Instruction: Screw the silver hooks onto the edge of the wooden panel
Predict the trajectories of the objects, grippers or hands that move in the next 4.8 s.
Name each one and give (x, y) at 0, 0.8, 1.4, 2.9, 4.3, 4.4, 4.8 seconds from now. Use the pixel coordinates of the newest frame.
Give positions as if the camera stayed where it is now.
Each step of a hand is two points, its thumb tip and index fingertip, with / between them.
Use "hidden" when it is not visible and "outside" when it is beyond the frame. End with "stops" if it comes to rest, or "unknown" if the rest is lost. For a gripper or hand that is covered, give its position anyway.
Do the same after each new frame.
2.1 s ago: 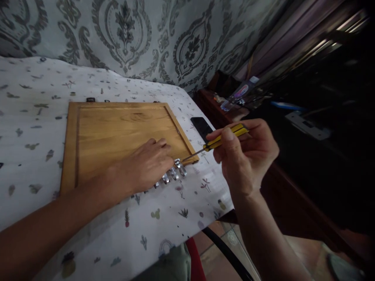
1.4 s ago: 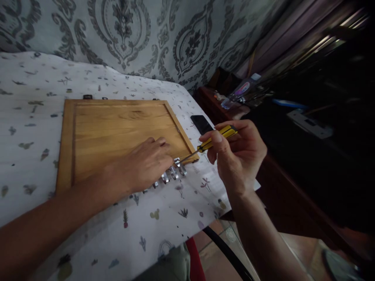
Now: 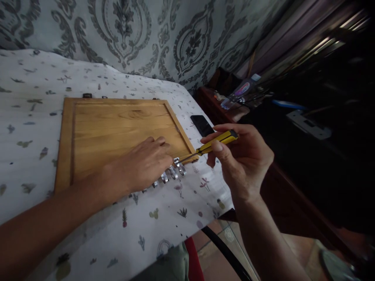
right hand: (210, 141)/(216, 130) (207, 144)/(209, 133) (210, 144)/(207, 127) (202, 144)/(209, 145) (218, 131)/(212, 138) (217, 131)/(211, 139) (209, 133)/(207, 140)

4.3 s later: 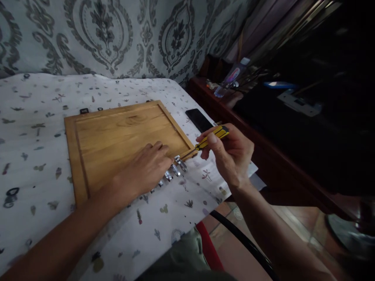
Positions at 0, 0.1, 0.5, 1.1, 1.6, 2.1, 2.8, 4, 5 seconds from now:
yellow and black screwdriver: (203, 144) (203, 145) (202, 145) (200, 146) (210, 146) (200, 175) (215, 154) (202, 147) (201, 148)
right hand: (208, 134)/(205, 138) (207, 134)/(205, 138) (201, 136)/(201, 140) (200, 138)/(205, 139) (216, 134)/(209, 140) (198, 156)/(195, 169) (227, 141)/(216, 148) (202, 135)/(207, 138) (199, 141)/(206, 143)

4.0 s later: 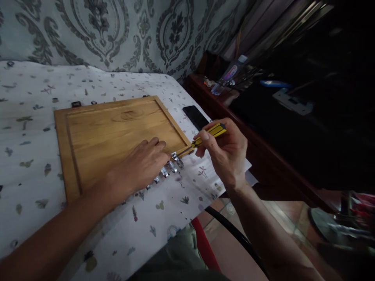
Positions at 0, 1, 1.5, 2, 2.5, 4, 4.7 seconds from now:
yellow and black screwdriver: (199, 142) (198, 143) (200, 146) (202, 144) (201, 142) (195, 139) (191, 138)
right hand: (199, 130)/(205, 133) (197, 135)/(204, 138) (198, 138)/(206, 139) (201, 135)/(207, 139) (205, 132)/(208, 136) (191, 132)/(200, 139) (178, 134)/(190, 137)

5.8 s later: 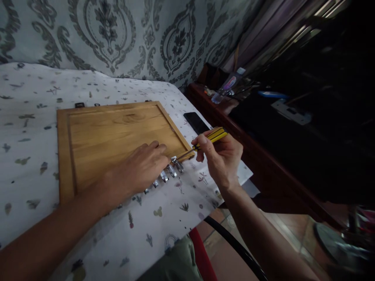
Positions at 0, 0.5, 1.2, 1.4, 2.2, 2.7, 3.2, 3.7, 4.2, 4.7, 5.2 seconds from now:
right hand: (198, 135)/(199, 141) (196, 141)/(193, 138) (198, 145)/(196, 133) (197, 145)/(199, 142) (205, 138)/(204, 141) (199, 139)/(201, 142) (185, 139)/(189, 133) (213, 97)/(192, 130) (243, 96)/(192, 121) (212, 107)/(202, 147) (229, 90)/(211, 141)

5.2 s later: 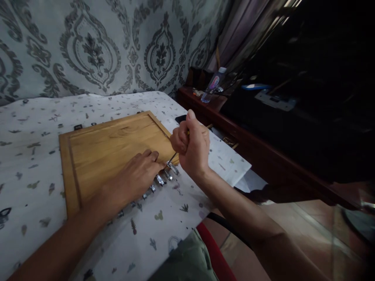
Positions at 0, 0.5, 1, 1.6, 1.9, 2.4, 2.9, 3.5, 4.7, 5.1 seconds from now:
yellow and black screwdriver: (179, 149) (183, 148) (181, 151) (141, 155) (141, 155) (141, 155) (149, 155) (148, 147) (192, 139) (192, 139)
left hand: (157, 169)/(163, 175) (159, 170)/(163, 176) (163, 170)/(165, 175) (158, 169)/(165, 171) (159, 169)/(161, 177) (155, 168)/(161, 175) (140, 155)/(150, 156) (142, 148)/(137, 147) (191, 124)/(187, 112) (191, 127)/(188, 115)
right hand: (191, 101)/(192, 143) (193, 106)/(179, 143) (181, 136)/(170, 154) (149, 135)/(147, 135) (182, 155)/(173, 148) (181, 161)/(171, 151) stops

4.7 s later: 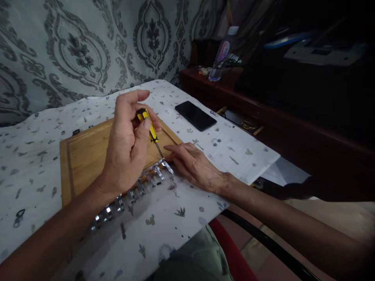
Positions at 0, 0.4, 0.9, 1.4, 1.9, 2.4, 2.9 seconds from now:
yellow and black screwdriver: (153, 136) (154, 136) (157, 138) (162, 140) (161, 144) hidden hidden
left hand: (159, 115)/(154, 100) (161, 119)/(156, 104) (163, 122)/(159, 107) (166, 94)/(168, 115) (171, 104)/(177, 108) (157, 103)/(158, 103) (160, 112)/(165, 112)

